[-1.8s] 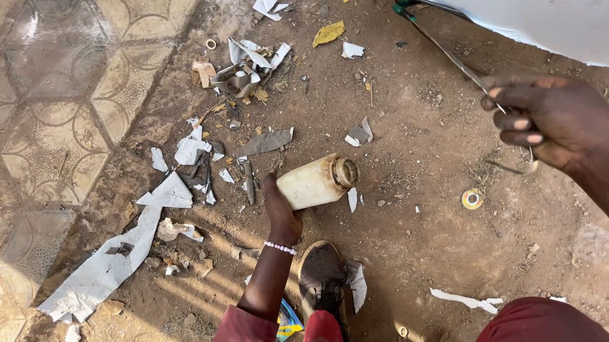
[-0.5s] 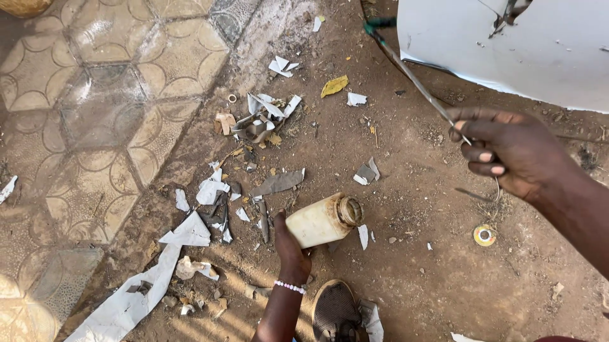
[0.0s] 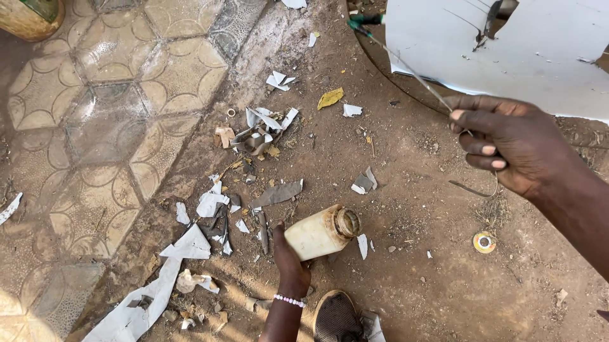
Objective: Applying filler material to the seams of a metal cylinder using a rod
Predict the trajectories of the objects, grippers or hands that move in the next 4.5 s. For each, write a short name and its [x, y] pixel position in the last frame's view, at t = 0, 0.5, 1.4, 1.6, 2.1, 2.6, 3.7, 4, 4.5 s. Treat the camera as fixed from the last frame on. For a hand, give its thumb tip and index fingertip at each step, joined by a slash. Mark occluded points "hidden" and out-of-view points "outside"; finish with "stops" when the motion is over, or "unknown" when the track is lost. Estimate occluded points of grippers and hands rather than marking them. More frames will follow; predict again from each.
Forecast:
stained white plastic bottle: [321, 234] [325, 233] [328, 232] [327, 230] [322, 230] [268, 213] [289, 215] [291, 215] [314, 216]
flat metal rod with green tip: [433, 93] [427, 105] [433, 59] [424, 69] [455, 26] [419, 187] [413, 195] [421, 157] [434, 47]
left hand: [280, 224]/[298, 227] [284, 223]/[299, 223] [285, 222]/[300, 221] [285, 222]/[298, 219] [281, 221]/[300, 221] [229, 219]/[252, 203] [245, 220]/[271, 213] [249, 223]/[271, 216] [271, 217]/[291, 215]
right hand: [460, 122]/[446, 116] [453, 124]/[438, 117] [470, 97]/[452, 92] [462, 108]/[447, 107] [482, 73]/[461, 48] [478, 195]/[453, 176] [460, 205]/[443, 187] [481, 169]/[465, 160] [485, 88]/[476, 95]

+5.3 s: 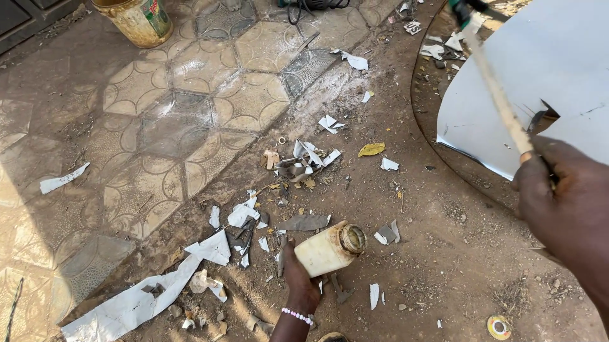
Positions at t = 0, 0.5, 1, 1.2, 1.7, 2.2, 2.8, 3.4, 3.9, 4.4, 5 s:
stained white plastic bottle: [329, 250] [328, 251] [327, 250] [328, 249] [315, 234] [318, 160] [462, 78] [491, 75] [530, 69] [514, 74] [539, 76]
flat metal rod with green tip: [500, 100] [492, 113] [533, 92] [531, 84] outside outside outside outside outside outside outside
left hand: [286, 243]/[297, 240] [288, 244]/[298, 241] [290, 242]/[297, 240] [289, 239]/[301, 242] [274, 219]/[304, 221] [251, 146]/[317, 137] [371, 113]/[428, 112] [387, 107]/[440, 115] [420, 95]/[473, 107] [406, 106]/[461, 114] [420, 106]/[477, 116]
right hand: [526, 162]/[513, 152] [524, 164]/[525, 148] [561, 149]/[546, 131] [556, 146]/[539, 136] outside outside outside outside outside outside outside

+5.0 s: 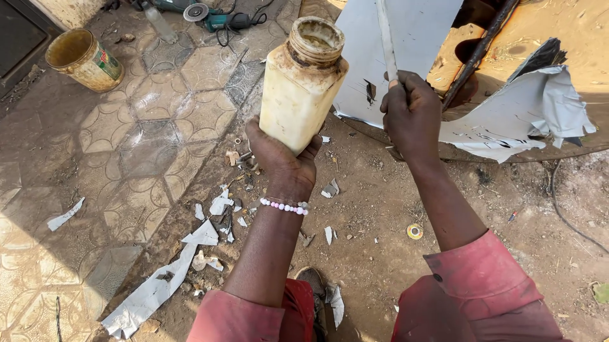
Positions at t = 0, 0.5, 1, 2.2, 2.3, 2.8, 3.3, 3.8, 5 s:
stained white plastic bottle: [301, 90] [296, 89] [294, 86] [268, 84] [266, 84] [257, 84] [246, 90] [252, 94] [319, 154]
flat metal rod with green tip: [388, 49] [387, 49] [373, 55] [355, 71] [362, 70] [351, 80] [343, 94] [372, 119] [434, 182]
left hand: [257, 113]/[287, 110] [253, 113]/[283, 111] [249, 112]/[280, 107] [234, 119]/[257, 102] [232, 119]/[258, 100] [221, 121]/[251, 103] [216, 121]/[241, 102] [217, 110]/[246, 108] [277, 118]/[283, 134]
right hand: [399, 84]/[386, 76] [394, 84]/[384, 73] [383, 91]/[374, 81] [369, 99]/[366, 86] [372, 98]/[365, 88] [362, 105]/[361, 91] [358, 115]/[353, 105] [408, 155]/[400, 146] [496, 206]/[484, 190]

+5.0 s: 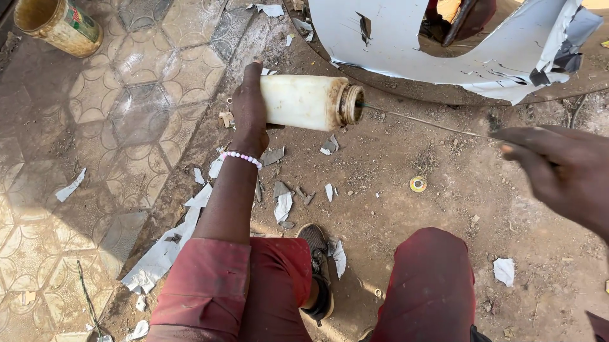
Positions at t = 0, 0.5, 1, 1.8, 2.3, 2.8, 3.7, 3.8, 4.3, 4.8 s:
stained white plastic bottle: [309, 103] [302, 90] [304, 90] [317, 87] [314, 87] [312, 86] [313, 84] [313, 84] [314, 82] [317, 85]
flat metal rod with green tip: [438, 126] hidden hidden [543, 59] [555, 48] [544, 61] [546, 65] [547, 59] [532, 70] [565, 43]

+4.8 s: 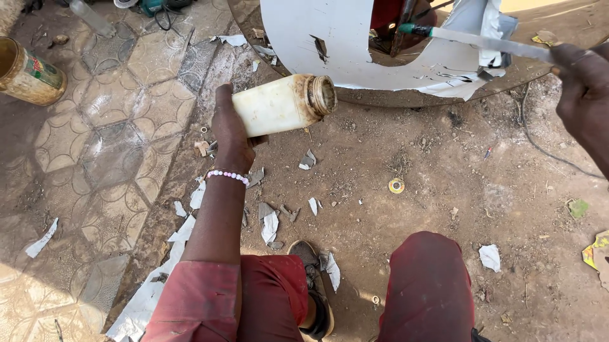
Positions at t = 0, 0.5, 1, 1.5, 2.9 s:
flat metal rod with green tip: [495, 44] [503, 23] [505, 17] hidden hidden
left hand: [228, 86]/[244, 102] [233, 85]/[250, 100] [236, 85]/[248, 99] [231, 85]/[246, 98] [241, 83]/[256, 97]
right hand: [565, 62]/[554, 47] [576, 47]/[565, 31] [576, 39]/[559, 25] [602, 20]/[583, 28] unknown

